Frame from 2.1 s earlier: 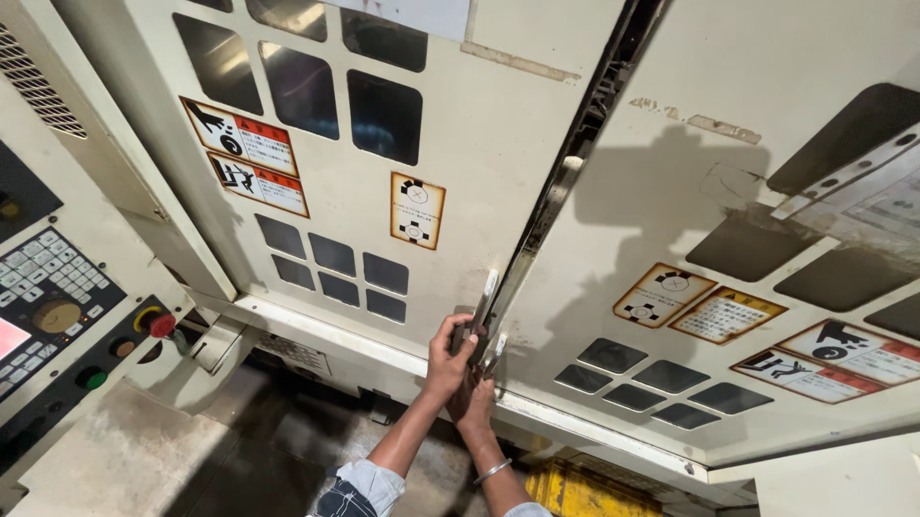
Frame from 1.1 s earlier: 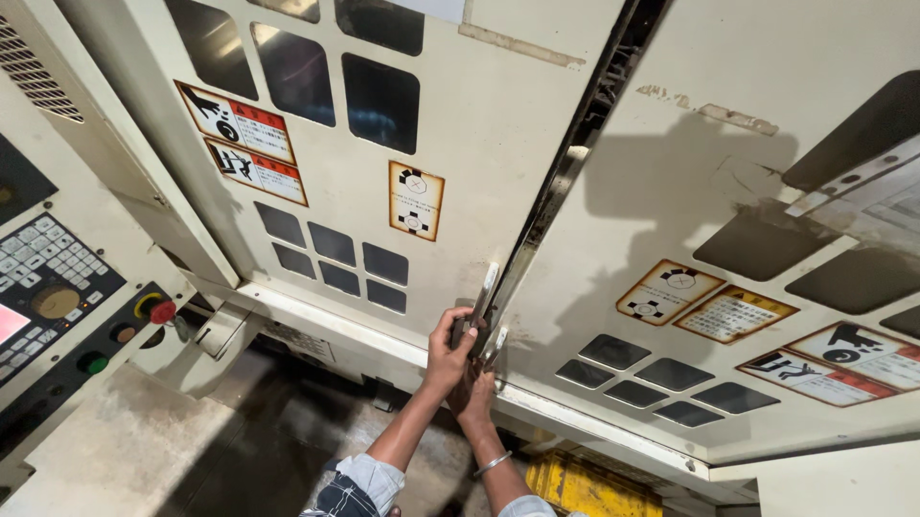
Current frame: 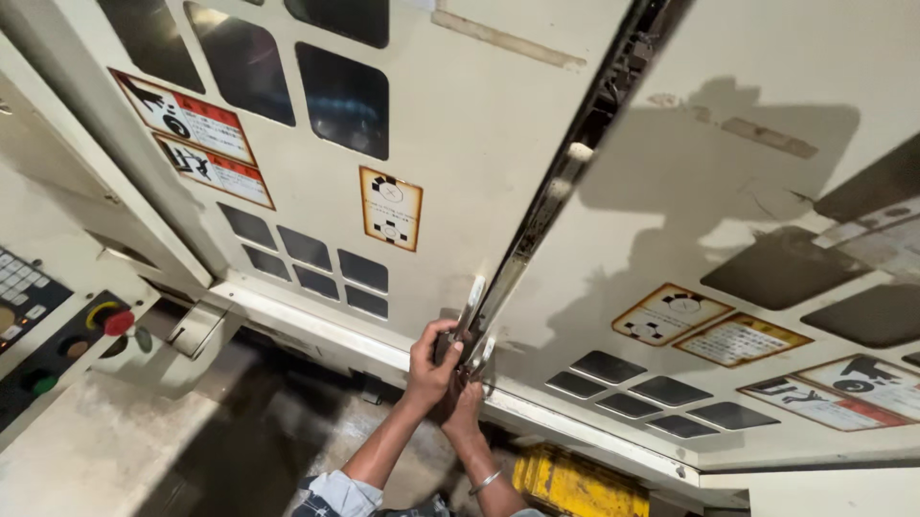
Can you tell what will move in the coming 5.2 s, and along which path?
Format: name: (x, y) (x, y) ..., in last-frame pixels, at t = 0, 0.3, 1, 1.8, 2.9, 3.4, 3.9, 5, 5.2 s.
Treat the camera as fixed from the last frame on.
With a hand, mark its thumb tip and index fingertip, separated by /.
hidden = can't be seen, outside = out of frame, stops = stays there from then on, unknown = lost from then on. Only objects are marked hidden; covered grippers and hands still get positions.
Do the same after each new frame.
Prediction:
cream sliding door with windows and one yellow label: (342, 168) (361, 175) (350, 164) (330, 168) (339, 160) (341, 159) (340, 158) (328, 155) (326, 155)
cream sliding door with windows and two yellow labels: (707, 273) (735, 282) (721, 280) (700, 266) (704, 258) (714, 262) (715, 260) (725, 263) (724, 264)

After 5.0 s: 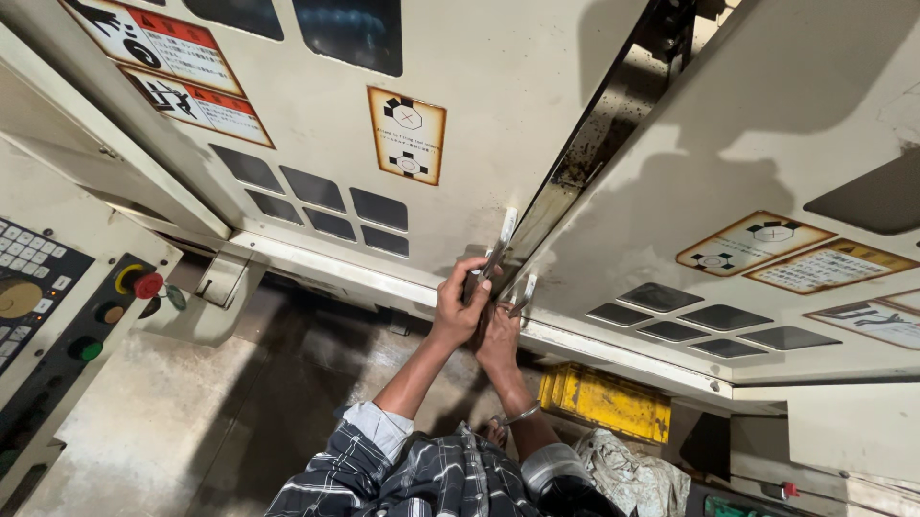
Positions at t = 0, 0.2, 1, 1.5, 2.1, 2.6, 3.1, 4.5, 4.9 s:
cream sliding door with windows and one yellow label: (349, 86) (348, 87) (345, 84) (327, 77) (312, 75) (303, 77) (299, 77) (305, 84) (308, 85)
cream sliding door with windows and two yellow labels: (808, 203) (806, 203) (819, 203) (818, 200) (820, 201) (826, 201) (828, 200) (822, 209) (823, 215)
short steel rod: (470, 286) (470, 287) (466, 281) (458, 278) (449, 279) stops
left hand: (488, 281)/(487, 262) (486, 282)/(485, 262) (488, 277)/(483, 261) (480, 272)/(473, 259) (472, 271)/(467, 260) (467, 272)/(461, 259) (466, 271)/(459, 259) (467, 276)/(461, 265) (467, 279)/(460, 266)

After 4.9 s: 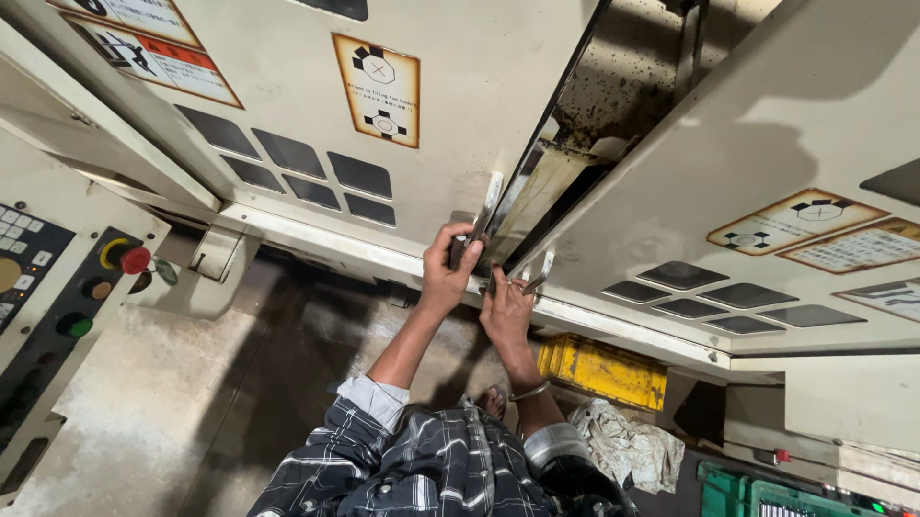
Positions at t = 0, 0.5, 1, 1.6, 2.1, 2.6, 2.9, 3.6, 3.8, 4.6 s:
cream sliding door with windows and one yellow label: (315, 32) (331, 30) (325, 55) (352, 73) (336, 84) (333, 91) (328, 85) (346, 85) stops
right hand: (487, 294)/(495, 263) (485, 292)/(500, 264) (487, 282)/(508, 258) (488, 277)/(506, 255) stops

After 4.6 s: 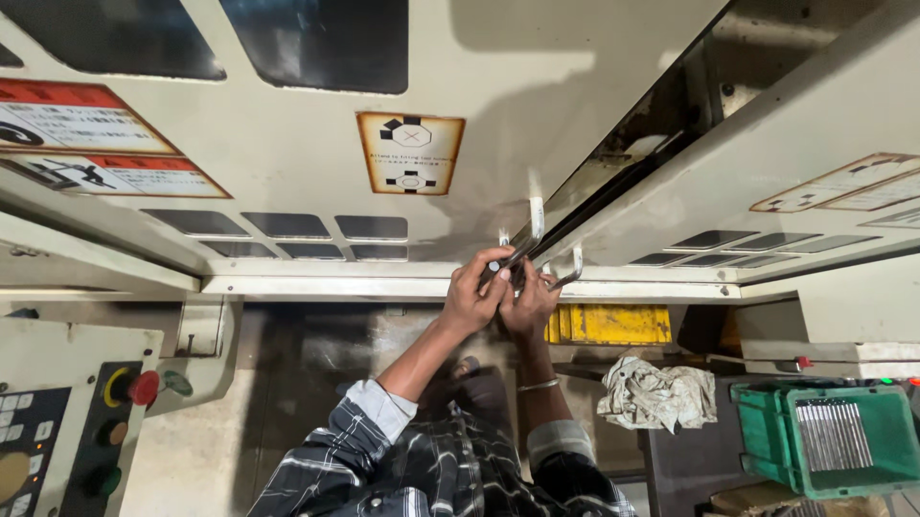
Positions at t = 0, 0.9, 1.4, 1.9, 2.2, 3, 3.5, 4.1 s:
cream sliding door with windows and one yellow label: (333, 113) (282, 106) (301, 53) (292, 41) (277, 32) (269, 50) (272, 49) (300, 36)
cream sliding door with windows and two yellow labels: (903, 145) (909, 151) outside outside outside (903, 158) outside outside
short steel rod: (489, 274) (476, 273) (474, 261) (476, 258) (474, 251) (478, 257) (480, 259) (485, 251)
left hand: (505, 273)/(504, 255) (491, 266)/(489, 250) (499, 259)/(495, 242) (501, 251)/(495, 245) (502, 250)/(497, 246) (504, 251)/(499, 247) (509, 252)/(502, 250) (513, 248)/(507, 243)
right hand: (506, 280)/(525, 257) (502, 286)/(517, 259) (506, 296)/(517, 265) (499, 313)/(507, 276) (507, 313)/(512, 281) (510, 308)/(512, 286) (511, 307)/(515, 284) (513, 302)/(518, 281)

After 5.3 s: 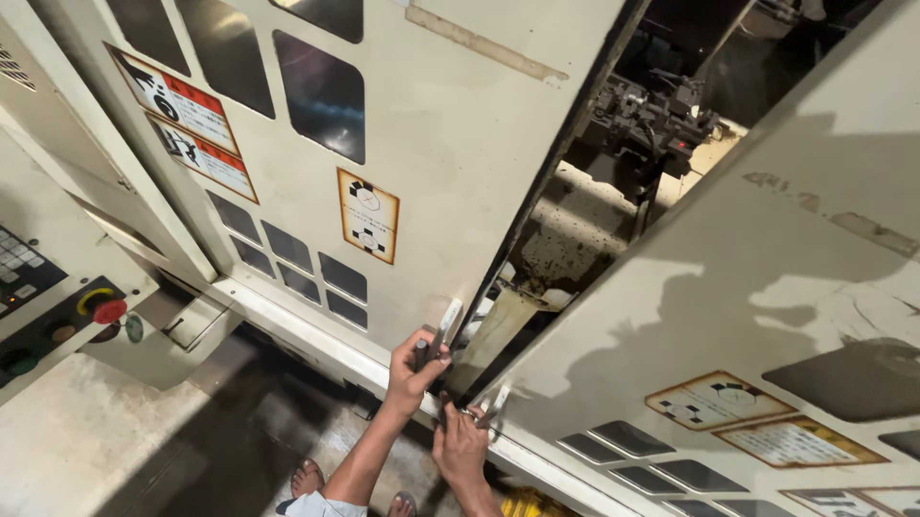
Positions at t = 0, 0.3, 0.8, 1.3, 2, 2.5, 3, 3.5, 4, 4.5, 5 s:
cream sliding door with windows and one yellow label: (325, 165) (323, 166) (322, 184) (317, 194) (326, 199) (338, 199) (317, 197) (189, 201) (76, 233) (50, 241) (21, 260)
cream sliding door with windows and two yellow labels: (762, 368) (762, 368) (759, 342) (727, 328) (714, 320) (711, 321) (736, 331) (733, 368) (693, 444) (668, 501) (648, 485)
short steel rod: (420, 355) (421, 356) (429, 361) (423, 357) (416, 356) (422, 361) (412, 359) (318, 346) (187, 340) (81, 310) (63, 323)
short steel rod: (443, 409) (447, 410) (457, 407) (460, 397) (457, 392) (455, 394) (464, 396) (501, 417) (545, 456) (563, 497) (409, 456)
left hand: (446, 358)/(442, 353) (447, 359)/(443, 354) (453, 365)/(447, 358) (451, 367)/(444, 363) (436, 355)/(429, 362) (434, 353)/(442, 366) (425, 351)/(431, 367) (327, 330)/(338, 341) (164, 316)/(190, 316) (26, 282)/(70, 283) (10, 305)/(57, 299)
right hand: (442, 425)/(448, 396) (445, 427)/(452, 394) (449, 422)/(464, 390) (444, 410)/(467, 374) (441, 403)/(466, 369) (439, 404)/(465, 369) (449, 406)/(474, 372) (487, 415)/(515, 387) (540, 447)/(573, 428) (556, 490)/(593, 479) (394, 470)/(401, 453)

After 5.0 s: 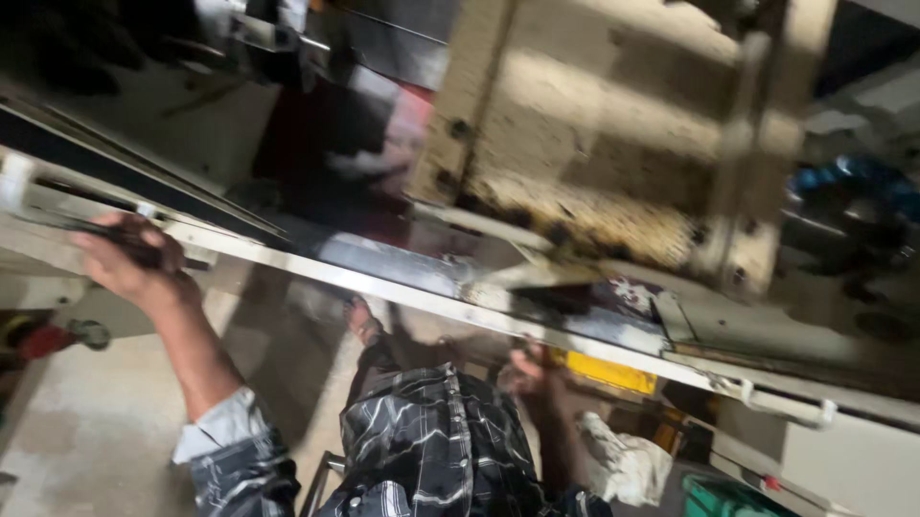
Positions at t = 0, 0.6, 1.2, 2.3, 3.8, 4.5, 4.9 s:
cream sliding door with windows and one yellow label: (65, 180) (200, 205) (224, 259) (203, 213) (141, 272) stops
short steel rod: (144, 253) (370, 277) (359, 278) (354, 260) (352, 342) (430, 338) (497, 249)
short steel rod: (526, 350) (524, 156) (510, 141) (449, 121) (442, 135) hidden hidden
short steel rod: hidden hidden hidden hidden (507, 238) (477, 342) (502, 347)
left hand: (77, 238)/(125, 224) (360, 282)/(378, 275) (352, 279)/(365, 270) (347, 264)/(367, 261) (370, 330)/(366, 326) (446, 331)/(456, 321) (511, 250)/(520, 242)
right hand: (515, 365)/(516, 347) (551, 157)/(540, 156) (515, 136)/(546, 133) (441, 135)/(465, 124) (529, 201)/(518, 208) (470, 350)/(473, 338) (498, 356)/(506, 342)

